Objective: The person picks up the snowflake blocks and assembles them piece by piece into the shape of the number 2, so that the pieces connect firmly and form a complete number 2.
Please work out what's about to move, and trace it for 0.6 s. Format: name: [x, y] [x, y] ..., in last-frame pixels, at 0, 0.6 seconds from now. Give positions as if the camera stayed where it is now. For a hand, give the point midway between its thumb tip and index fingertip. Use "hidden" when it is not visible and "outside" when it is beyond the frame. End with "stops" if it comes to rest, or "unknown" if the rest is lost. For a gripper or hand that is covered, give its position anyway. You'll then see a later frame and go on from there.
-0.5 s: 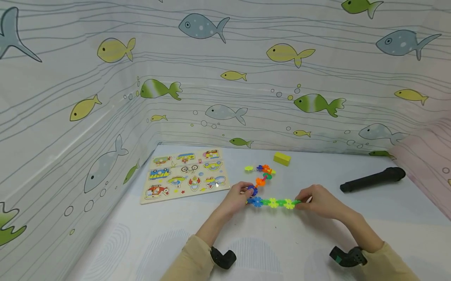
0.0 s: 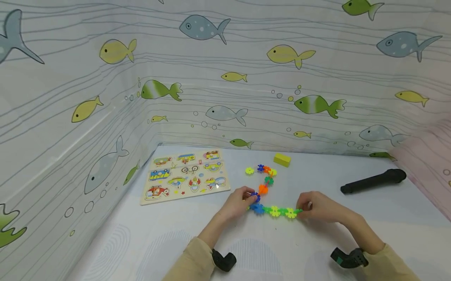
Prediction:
left hand: [253, 196] [254, 205]

